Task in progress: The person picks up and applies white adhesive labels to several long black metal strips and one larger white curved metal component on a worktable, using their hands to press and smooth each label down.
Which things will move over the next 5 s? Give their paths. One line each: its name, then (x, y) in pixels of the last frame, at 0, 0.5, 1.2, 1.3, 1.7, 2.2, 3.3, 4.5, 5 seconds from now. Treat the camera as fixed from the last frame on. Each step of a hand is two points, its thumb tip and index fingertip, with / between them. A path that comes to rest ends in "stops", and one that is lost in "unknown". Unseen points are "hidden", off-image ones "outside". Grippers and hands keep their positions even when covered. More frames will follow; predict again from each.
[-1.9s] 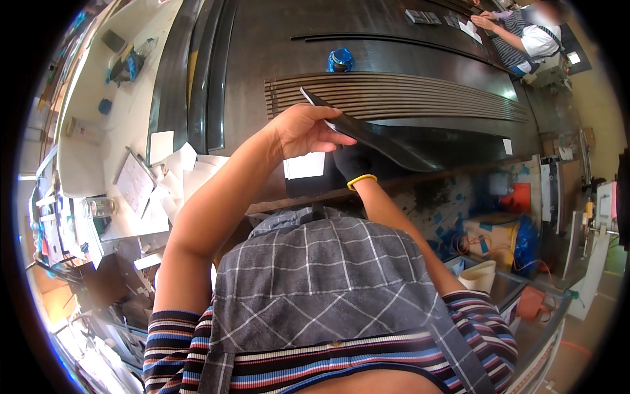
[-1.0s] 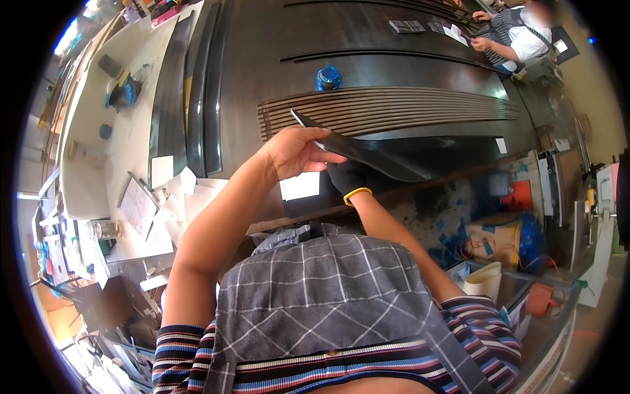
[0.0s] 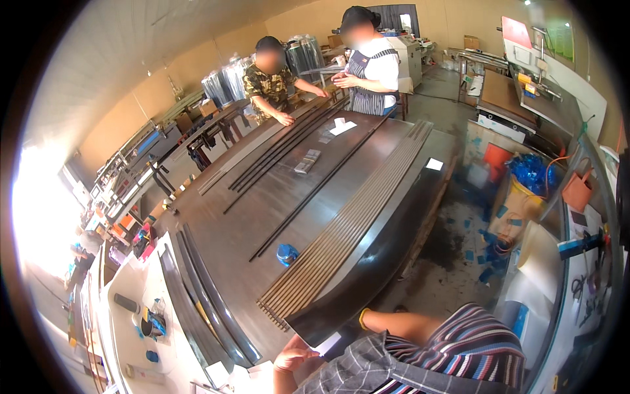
long black sheet with white underside: (372, 268) (374, 273) (376, 271) (376, 273) (375, 271) (378, 263) (372, 271) (363, 276) (354, 283)
white square backing paper: (328, 344) (318, 357) (263, 373) stops
left hand: (312, 345)/(314, 328) (305, 357)/(304, 352) (307, 355)/(302, 346) (314, 353)/(309, 345) (319, 349)/(319, 341) (317, 342)/(317, 336) (309, 339)/(319, 334) (307, 336)/(321, 334) (306, 308)/(314, 305)
right hand: (331, 320)/(327, 314) (337, 317)/(334, 311) (339, 318)/(336, 312) (338, 319)/(335, 313) (337, 319)/(335, 313) (345, 316)/(343, 310) (346, 315)/(343, 308) (347, 325)/(345, 320) (362, 322)/(360, 317)

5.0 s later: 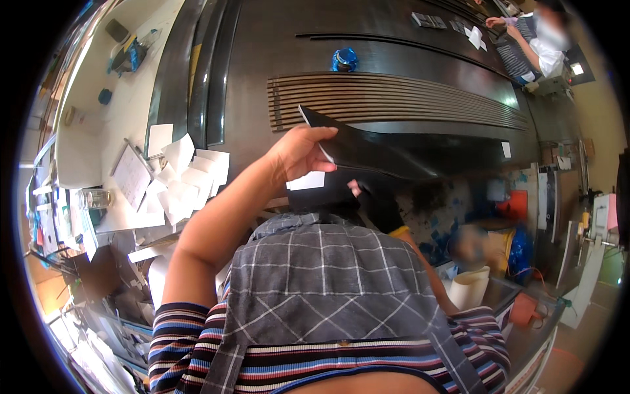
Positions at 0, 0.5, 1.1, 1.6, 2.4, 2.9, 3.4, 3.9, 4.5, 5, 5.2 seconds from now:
long black sheet with white underside: (404, 156) (409, 153) (409, 156) (399, 156) (398, 157) (396, 156) (395, 160) (408, 159) (418, 156) stops
white square backing paper: (306, 180) (306, 180) (306, 180) (307, 178) (212, 167) stops
left hand: (332, 130)/(341, 134) (342, 118)/(349, 124) (342, 127)/(348, 132) (304, 172)/(316, 156) (215, 185)/(202, 165) (282, 172)/(283, 161) (292, 147)/(321, 163) (340, 130)/(349, 138) (345, 114)/(354, 123) (344, 114)/(351, 124) (345, 118)/(353, 128)
right hand: (355, 191)/(355, 184) (335, 137)/(339, 131) (317, 154)/(319, 142) (340, 143)/(345, 134) (347, 143)/(351, 133) (349, 144)/(352, 133) (351, 179)/(350, 168) (343, 165)/(346, 158) (332, 131)/(333, 126) (330, 146)/(332, 142) (330, 143)/(332, 139)

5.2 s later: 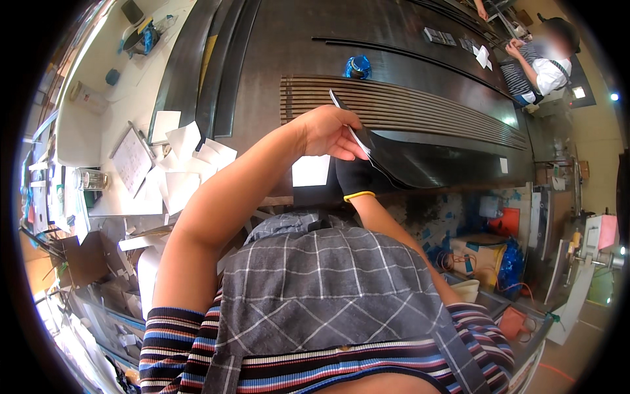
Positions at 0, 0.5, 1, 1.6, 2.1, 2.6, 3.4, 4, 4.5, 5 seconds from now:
long black sheet with white underside: (423, 164) (422, 162) (423, 163) (420, 163) (419, 163) (414, 163) (403, 167) (413, 169) stops
white square backing paper: (310, 170) (310, 170) (310, 170) (310, 170) (305, 168) (252, 164) (244, 149) (244, 149) (230, 153) hidden
bunch of white paper scraps: (184, 167) (184, 167) (184, 167) (184, 167) (184, 167) (184, 167) (184, 167) (184, 167) (177, 179) (191, 188)
left hand: (357, 123)/(363, 134) (354, 125)/(362, 136) (354, 126)/(363, 136) (350, 124)/(359, 133) (351, 126)/(358, 137) (351, 146)/(352, 150) (310, 186)/(304, 163) (193, 205)/(173, 206) (167, 181)/(148, 184) (204, 199)/(187, 190)
right hand: (336, 147)/(338, 143) (323, 167)/(327, 164) (310, 159)/(324, 146) (316, 160)/(323, 152) (311, 170)/(315, 168) (279, 172)/(283, 165) (376, 178)/(392, 152) (283, 157)/(293, 135) (240, 150)/(249, 136) (215, 181)/(223, 162)

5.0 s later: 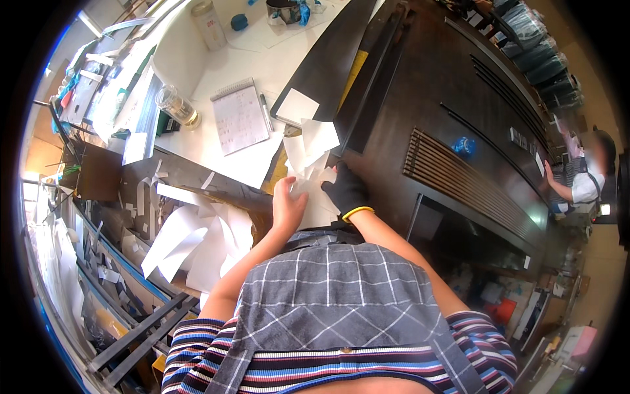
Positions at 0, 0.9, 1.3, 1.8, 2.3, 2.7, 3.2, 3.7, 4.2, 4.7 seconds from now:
bunch of white paper scraps: (313, 182) (298, 203) (299, 201) (303, 205) (292, 208) (288, 204) (301, 200) (269, 209) (279, 200) (184, 238)
left hand: (306, 194)/(290, 177) (293, 214)/(291, 205) (290, 214)/(288, 203) (297, 220)/(297, 211) (290, 218)/(292, 215) (293, 209)/(294, 206) (288, 211)/(286, 200) (261, 215)/(257, 203) (273, 211)/(269, 201) (208, 219)/(197, 212)
right hand: (323, 184)/(336, 170) (312, 192)/(312, 187) (303, 172)/(302, 147) (299, 170)/(297, 150) (297, 177)/(297, 176) (299, 183)/(299, 178) (351, 208)/(365, 186) (316, 197)/(328, 163) (298, 212)/(310, 178) (354, 224)/(367, 207)

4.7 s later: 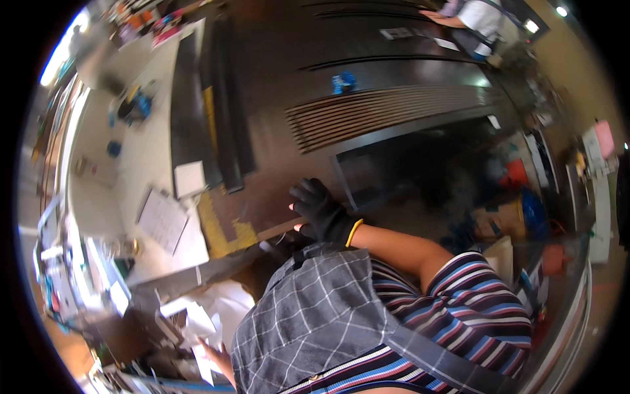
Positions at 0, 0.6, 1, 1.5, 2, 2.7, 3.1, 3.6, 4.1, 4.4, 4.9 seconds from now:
long black sheet with white underside: (423, 155) (423, 155) (423, 155) (423, 155) (423, 155) (423, 155) (420, 124) (441, 130) (438, 134) (438, 133) (434, 138)
white square backing paper: (494, 122) (494, 122) (494, 122) (494, 122) (494, 122) (494, 122) (470, 117) (480, 111) (482, 110) (482, 109) (477, 118)
left hand: (207, 311)/(198, 311) (291, 178)/(284, 151) (317, 172)/(304, 150) (378, 142)/(373, 124) (456, 136)/(456, 124) (459, 134)/(461, 122) (459, 117)/(459, 108) (465, 115)/(464, 115) stops
right hand: (301, 227)/(298, 206) (371, 240)/(379, 234) (420, 234)/(424, 231) (475, 162)/(477, 161) (475, 117)/(474, 113) (471, 122)/(475, 110) (480, 115)/(480, 111) (489, 112)/(492, 108) (476, 113)/(479, 114) (475, 113)/(478, 113) (483, 121)/(483, 123)

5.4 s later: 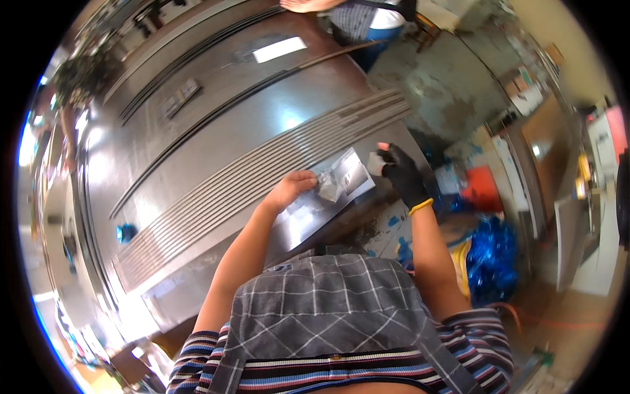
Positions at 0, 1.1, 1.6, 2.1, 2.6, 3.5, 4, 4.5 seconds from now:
long black sheet with white underside: (276, 231) (268, 180) (256, 117) (278, 133) (271, 137) (278, 140) (246, 157) (240, 161)
white square backing paper: (376, 164) hidden (403, 189) stops
left hand: (316, 182)/(319, 185) (186, 254)/(182, 235) (159, 200)/(161, 195) (167, 210)/(168, 204) (161, 221)/(161, 214) (163, 224)/(163, 214) (143, 246)/(144, 245) (140, 259)/(141, 263)
right hand: (384, 168)/(382, 149) (419, 52)/(398, 42) (417, 77)/(417, 82) (419, 92)/(417, 96) (418, 101)/(422, 106) (422, 102)/(423, 106) (427, 96)/(429, 103) (431, 95)/(428, 99)

